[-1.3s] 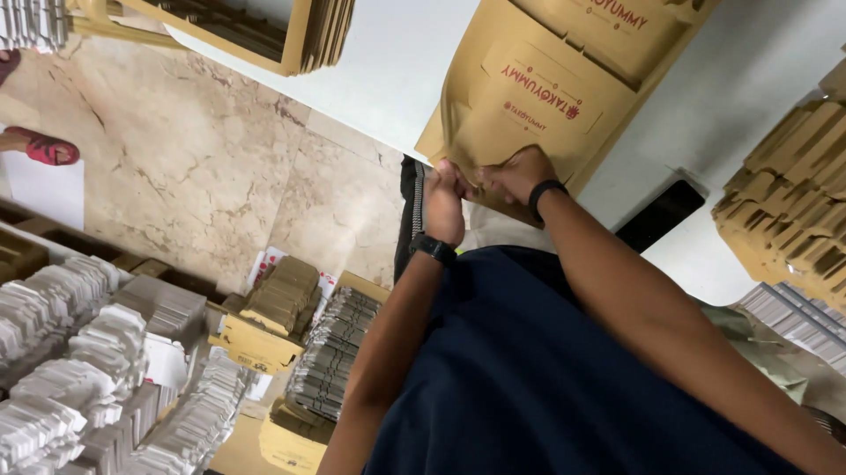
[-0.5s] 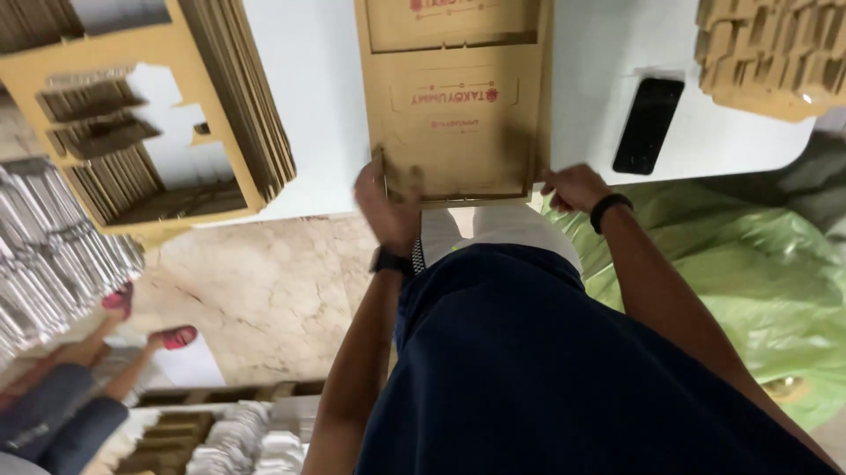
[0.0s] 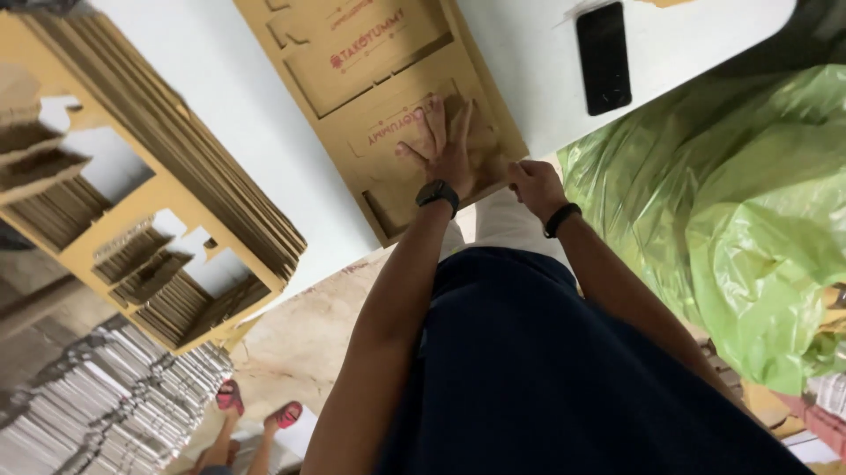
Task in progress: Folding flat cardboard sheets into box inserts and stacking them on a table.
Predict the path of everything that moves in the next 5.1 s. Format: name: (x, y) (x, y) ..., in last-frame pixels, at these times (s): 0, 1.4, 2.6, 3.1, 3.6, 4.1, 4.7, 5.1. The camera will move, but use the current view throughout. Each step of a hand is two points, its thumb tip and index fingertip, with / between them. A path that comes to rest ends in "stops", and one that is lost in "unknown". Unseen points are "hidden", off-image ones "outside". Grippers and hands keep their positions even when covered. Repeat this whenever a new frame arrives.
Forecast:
stack of brown die-cut TAKOYUMMY cardboard sheets: (386, 90) (389, 78) (377, 83) (392, 86) (378, 83) (373, 80) (370, 78) (400, 81)
left hand: (481, 177)/(469, 104) (365, 155)/(357, 169) (345, 172)/(345, 180) (355, 176)/(352, 182) (376, 188)/(365, 199) (360, 178)/(360, 191) (353, 175)/(332, 177) (359, 151)/(358, 160)
right hand: (510, 162)/(512, 187) (395, 159)/(408, 166) (350, 157)/(361, 169) (407, 179)/(413, 181) (350, 177)/(369, 179) (389, 196)/(401, 195) (373, 162)/(385, 172) (414, 165)/(424, 164)

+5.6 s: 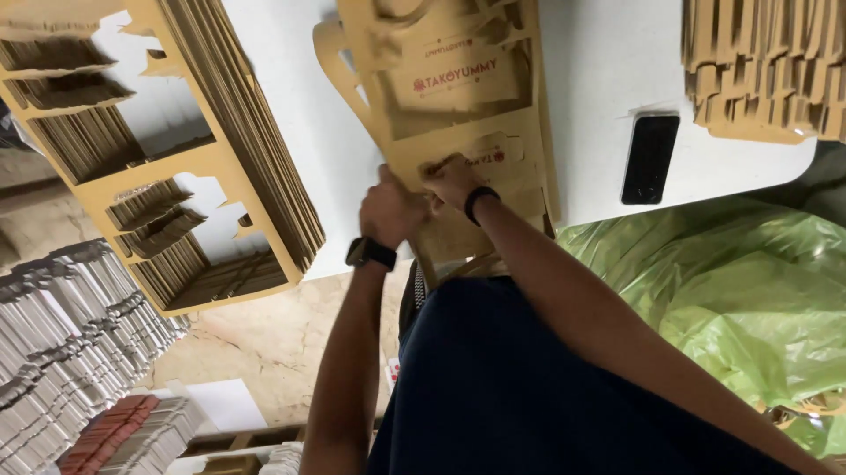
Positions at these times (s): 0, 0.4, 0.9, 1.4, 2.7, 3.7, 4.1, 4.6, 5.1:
left hand: (432, 206)/(400, 190) (414, 201)/(396, 189) (412, 203)/(393, 190) (447, 176)/(395, 172) (512, 152)/(429, 130) (523, 168)/(440, 131) (524, 173)/(440, 138) (522, 166)/(445, 136) (494, 168)/(446, 138)
right hand: (435, 189)/(444, 201) (537, 152)/(549, 139) (523, 143)/(532, 146) (531, 147)/(534, 142) (504, 148)/(538, 155) (539, 179)/(543, 162) (534, 188)/(538, 184) (526, 193)/(536, 193) (525, 195)/(531, 196)

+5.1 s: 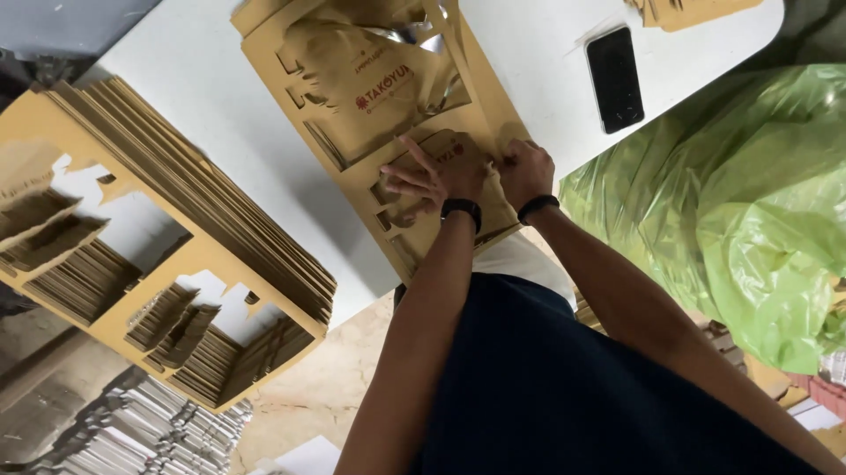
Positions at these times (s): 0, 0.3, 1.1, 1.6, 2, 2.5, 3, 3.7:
left hand: (458, 149)/(398, 140) (432, 175)/(401, 128) (499, 152)/(489, 160) (503, 160)/(478, 167) (503, 155)/(433, 149) (511, 151)/(423, 146) (519, 189)/(448, 130) (488, 154)/(409, 134)
right hand: (504, 161)/(509, 160) (499, 162)/(511, 157) (513, 191)/(528, 172) (523, 203)/(538, 198) (519, 205)/(539, 203) (518, 200)/(539, 201) (509, 197)/(529, 209) (497, 171)/(506, 179)

